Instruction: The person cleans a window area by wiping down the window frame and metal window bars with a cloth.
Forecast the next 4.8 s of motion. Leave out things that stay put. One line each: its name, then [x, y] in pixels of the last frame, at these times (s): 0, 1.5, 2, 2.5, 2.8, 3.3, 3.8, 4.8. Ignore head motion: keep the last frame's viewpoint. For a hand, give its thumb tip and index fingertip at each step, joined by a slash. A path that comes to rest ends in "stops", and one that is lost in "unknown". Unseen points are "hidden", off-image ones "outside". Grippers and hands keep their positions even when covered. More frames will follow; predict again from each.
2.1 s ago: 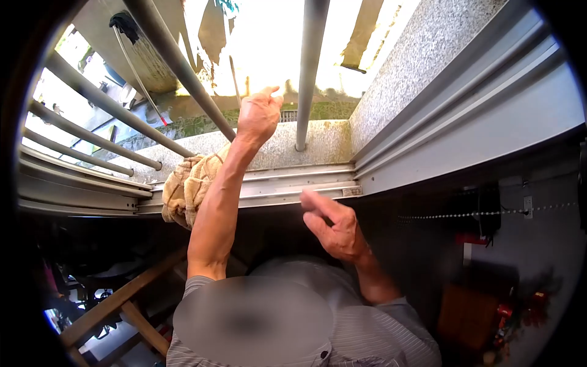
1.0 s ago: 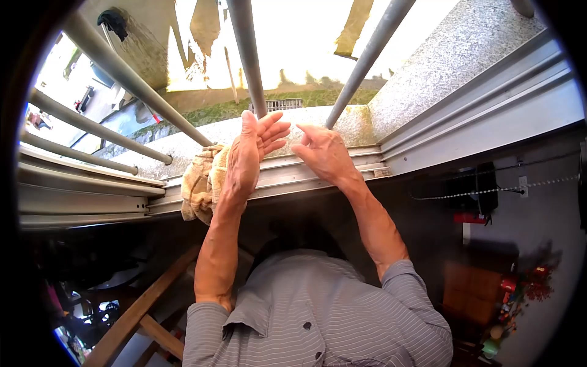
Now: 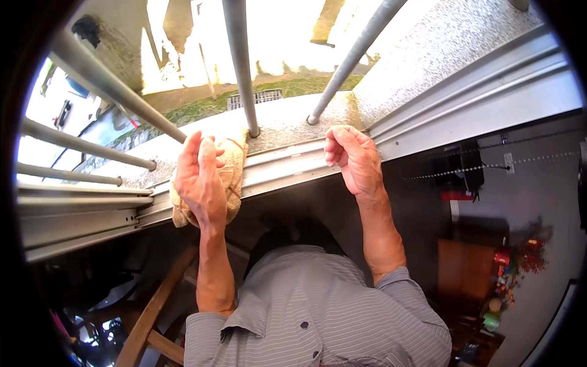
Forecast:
beige checked cloth: [229, 174] [229, 174] [229, 174] [229, 174] [229, 174] [229, 174] [229, 174] [196, 204]
left hand: [206, 141]/[199, 131] [401, 226]/[403, 222] [325, 216]/[332, 221] [256, 252]/[253, 243] [245, 236]/[250, 229] [192, 231]/[200, 226] [183, 211]/[194, 210] [155, 224]/[169, 222]
right hand: [339, 128]/[329, 135] [405, 214]/[393, 226] [388, 202]/[378, 201] [358, 221]/[353, 210] [350, 206]/[339, 194] [250, 69]/[246, 41] [244, 85]/[247, 81] [216, 186]/[224, 180]

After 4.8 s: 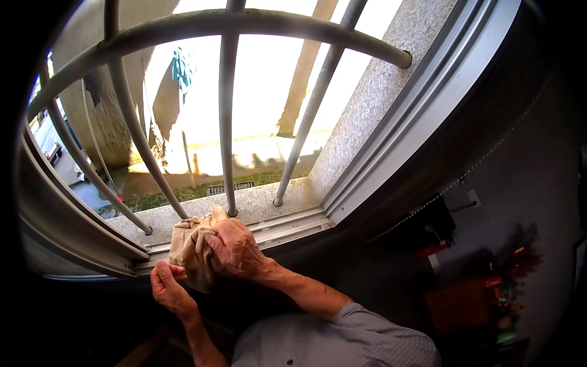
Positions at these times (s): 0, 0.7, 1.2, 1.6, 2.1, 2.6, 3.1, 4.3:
beige checked cloth: [195, 248] [232, 243] [265, 238] [273, 236] [275, 239] [294, 234] [308, 241] [308, 217]
left hand: [159, 263]/[169, 266] [274, 230]/[271, 228] [205, 182]/[217, 195] [212, 173]/[217, 170] [220, 158]/[221, 169] [237, 170]/[232, 172] [232, 175]/[228, 178] [219, 205]/[215, 185]
right hand: [210, 237]/[215, 234] [317, 170]/[313, 149] [337, 179]/[335, 161] [339, 226]/[335, 211] [332, 253]/[328, 241] [345, 243]/[346, 234] [365, 244]/[361, 235] [309, 184]/[301, 166]

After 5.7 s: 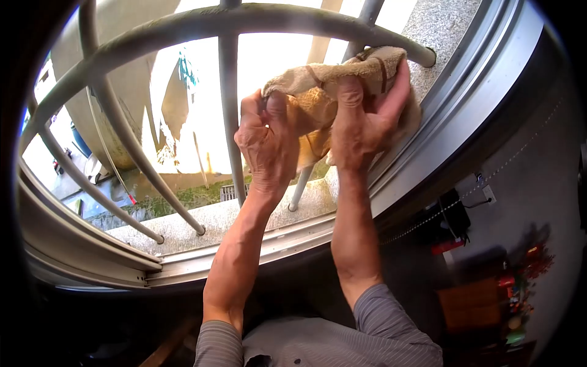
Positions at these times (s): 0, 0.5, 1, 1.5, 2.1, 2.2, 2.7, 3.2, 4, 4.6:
beige checked cloth: [321, 99] [284, 163] [317, 83] [301, 174] [305, 193] [315, 195] [271, 181] [248, 168] [223, 180] [243, 198]
left hand: [280, 97]/[273, 94] [306, 189]/[302, 171] [332, 141]/[322, 123] [306, 196]/[308, 183] [292, 208]/[289, 212] [294, 212]/[290, 216] [221, 234]/[217, 223] [213, 166]/[209, 158] [226, 197]/[227, 196] [239, 221]/[235, 221]
right hand: [352, 75]/[393, 59] [306, 155]/[309, 146] [331, 83]/[336, 76] [299, 180]/[304, 169] [321, 199]/[317, 188] [334, 206]/[329, 195] [258, 191]/[256, 169] [222, 169]/[228, 152] [230, 168]/[224, 160] [245, 215]/[242, 211]

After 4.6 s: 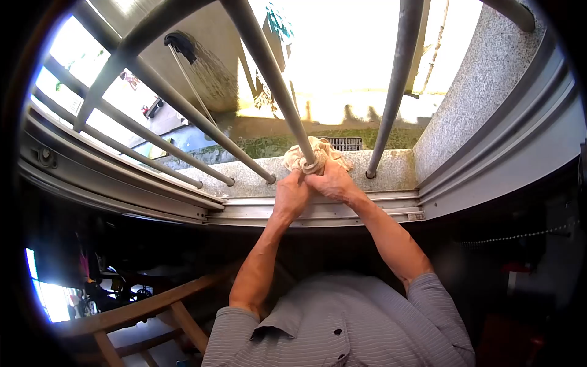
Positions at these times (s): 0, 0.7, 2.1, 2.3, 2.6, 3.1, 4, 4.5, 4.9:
beige checked cloth: [314, 156] [341, 176] [315, 185] [316, 181] [320, 182] [317, 178] [216, 213] [206, 118] [196, 116]
left hand: [306, 178]/[303, 177] [323, 202]/[314, 196] [306, 173]/[306, 149] [304, 174]/[307, 159] [309, 182]/[307, 170] [302, 220]/[278, 212] [227, 217]/[198, 206] [182, 75]/[147, 74] [176, 73]/[149, 68]
right hand: [310, 174]/[310, 169] [382, 166]/[363, 151] [306, 178]/[306, 166] [307, 176]/[309, 169] [313, 172]/[313, 169] [315, 197]/[321, 168] [244, 239]/[233, 212] [302, 210]/[297, 203] [312, 217]/[310, 212]

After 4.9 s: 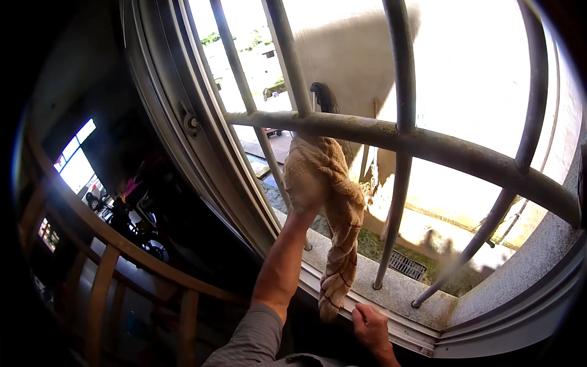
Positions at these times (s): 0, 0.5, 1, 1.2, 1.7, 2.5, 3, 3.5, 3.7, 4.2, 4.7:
beige checked cloth: [328, 197] [332, 238] [319, 209] [330, 226] [339, 275] [310, 238] [302, 203] [308, 183] [324, 179] [339, 206] [340, 216]
left hand: [332, 156]/[313, 135] [323, 196]/[326, 188] [314, 159]/[311, 148] [329, 183]/[319, 171] [345, 258]/[343, 256] [307, 213]/[299, 196] [276, 173]/[277, 157] [303, 125]/[312, 104] [329, 118]/[341, 102] [345, 164]/[361, 142] [348, 191]/[358, 159]
right hand: [356, 312]/[357, 308] [352, 313]/[353, 308] [351, 313]/[354, 309] [351, 313]/[353, 309] [351, 312]/[353, 308] [348, 310]/[350, 310] [347, 312]/[350, 311] [347, 314]/[351, 312] [347, 315]/[350, 313] [347, 320]/[348, 317] [343, 321]/[346, 318]

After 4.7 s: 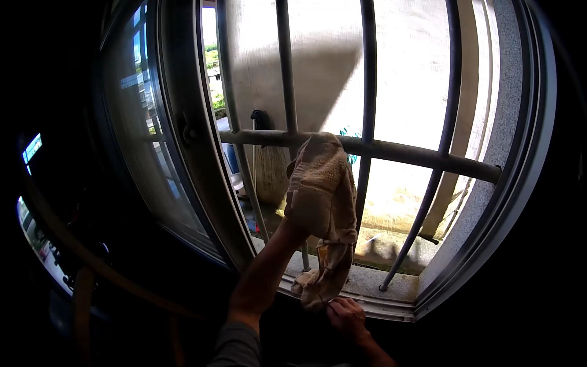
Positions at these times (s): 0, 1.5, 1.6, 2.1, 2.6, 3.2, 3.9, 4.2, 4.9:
beige checked cloth: [324, 206] [260, 234] [260, 236] [258, 274] [265, 298] [281, 304] [259, 322] [255, 327] [247, 324]
left hand: [330, 186]/[332, 165] [246, 234]/[243, 213] [246, 236]/[242, 214] [253, 259]/[236, 242] [277, 294]/[263, 279] [285, 298]/[281, 292] [271, 315]/[263, 310] [263, 317]/[262, 314] [257, 316]/[255, 311]
right hand: [329, 309]/[331, 306] [329, 304]/[332, 304] [329, 304]/[332, 303] [327, 307]/[330, 298] [293, 299]/[292, 287] [294, 309]/[290, 291] [283, 270]/[279, 267] [272, 269]/[265, 265] [281, 252]/[283, 253]

